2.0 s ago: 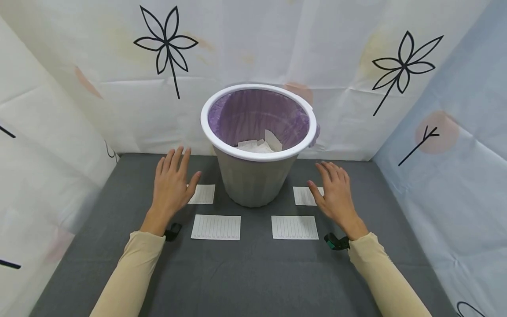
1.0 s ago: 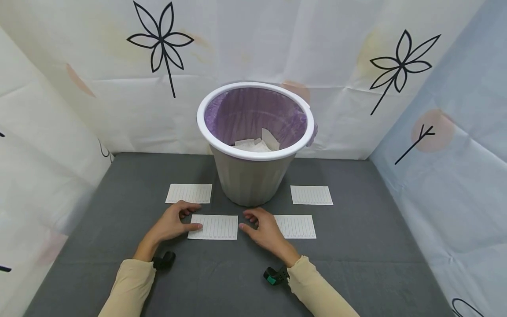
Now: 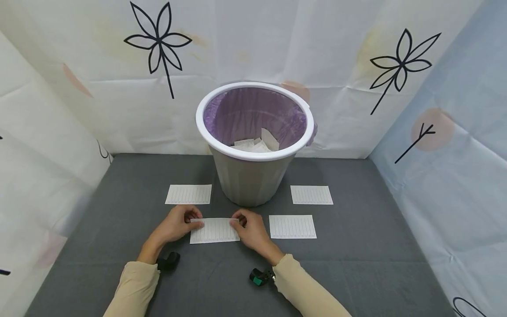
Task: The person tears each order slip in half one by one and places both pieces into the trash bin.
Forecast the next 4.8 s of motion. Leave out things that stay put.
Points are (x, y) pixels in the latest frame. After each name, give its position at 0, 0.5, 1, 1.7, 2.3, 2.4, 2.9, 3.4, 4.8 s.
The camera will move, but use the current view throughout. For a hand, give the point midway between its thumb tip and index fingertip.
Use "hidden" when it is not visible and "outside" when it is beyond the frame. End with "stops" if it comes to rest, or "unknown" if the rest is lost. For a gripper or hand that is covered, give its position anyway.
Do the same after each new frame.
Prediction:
white lined order slip: (215, 231) (233, 213) (249, 210) (259, 207) stops
left hand: (200, 224) (219, 208) (245, 205) (256, 202) (258, 201) (258, 200) (258, 200) (258, 197) (259, 192)
right hand: (230, 222) (250, 207) (267, 207) (263, 203) (264, 201) (264, 201) (263, 200) (262, 200) (265, 195)

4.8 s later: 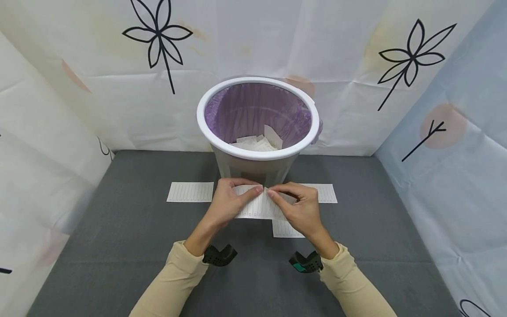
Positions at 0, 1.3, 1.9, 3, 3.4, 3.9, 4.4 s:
white lined order slip: (262, 204) (238, 202) (221, 185) (225, 81) (241, 69) (252, 67) (251, 71)
half of a white lined slip: hidden (293, 200) (320, 183) (312, 83) (292, 74) (280, 77) (280, 82)
left hand: (261, 190) (246, 187) (228, 169) (235, 50) (251, 40) (259, 40) (260, 49)
right hand: (268, 194) (292, 188) (319, 167) (315, 57) (293, 51) (282, 55) (281, 61)

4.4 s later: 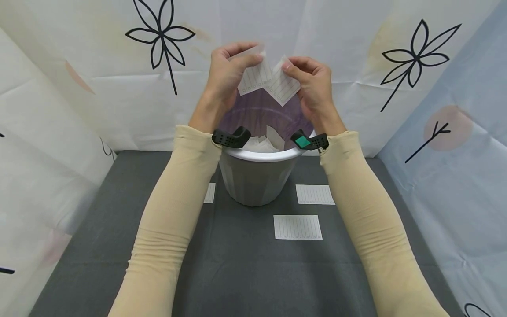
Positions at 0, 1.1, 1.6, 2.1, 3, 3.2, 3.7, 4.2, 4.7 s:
left hand: (262, 50) (262, 61) (267, 70) (282, 122) (294, 199) (293, 205) (290, 213) (290, 220) (289, 223)
right hand: (283, 62) (281, 65) (299, 77) (319, 119) (316, 191) (312, 200) (305, 213) (302, 221) (299, 224)

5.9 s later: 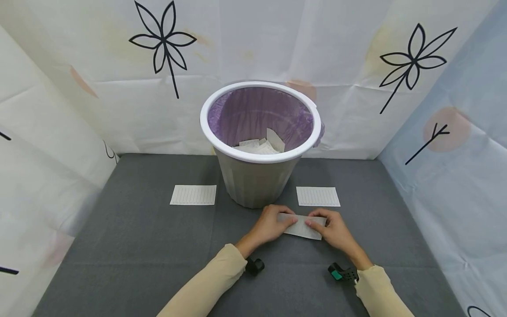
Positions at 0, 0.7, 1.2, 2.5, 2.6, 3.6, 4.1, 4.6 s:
white lined order slip: (302, 226) (298, 218) (292, 210) (259, 199) (259, 200) (261, 200) (261, 199) (254, 196)
left hand: (297, 220) (296, 210) (289, 203) (257, 192) (257, 191) (259, 186) stops
right hand: (306, 222) (302, 213) (296, 205) (263, 192) (263, 191) (265, 188) stops

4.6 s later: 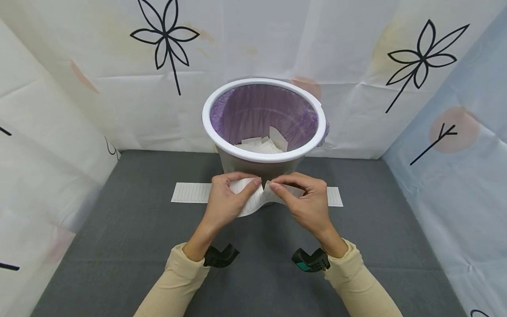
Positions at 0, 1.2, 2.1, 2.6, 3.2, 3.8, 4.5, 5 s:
white lined order slip: (258, 198) (236, 195) (221, 138) (236, 80) (253, 73) (256, 77) hidden hidden
half of a white lined slip: hidden (297, 195) (331, 141) (318, 93) (295, 84) (289, 91) hidden hidden
left hand: (259, 183) (244, 177) (230, 112) (244, 53) (259, 47) (260, 53) (260, 55) (249, 78)
right hand: (271, 186) (294, 181) (331, 119) (316, 68) (291, 61) (285, 67) (284, 68) (287, 92)

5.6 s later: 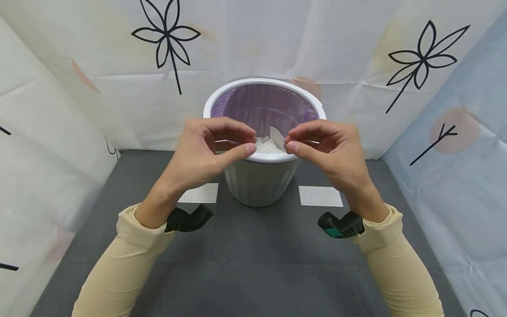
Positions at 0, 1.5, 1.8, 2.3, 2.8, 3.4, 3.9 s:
left hand: (252, 143) (193, 185) (186, 185) (183, 189) (181, 192) stops
right hand: (289, 142) (241, 209) (230, 210) (214, 210) (200, 203) (201, 194) (203, 193)

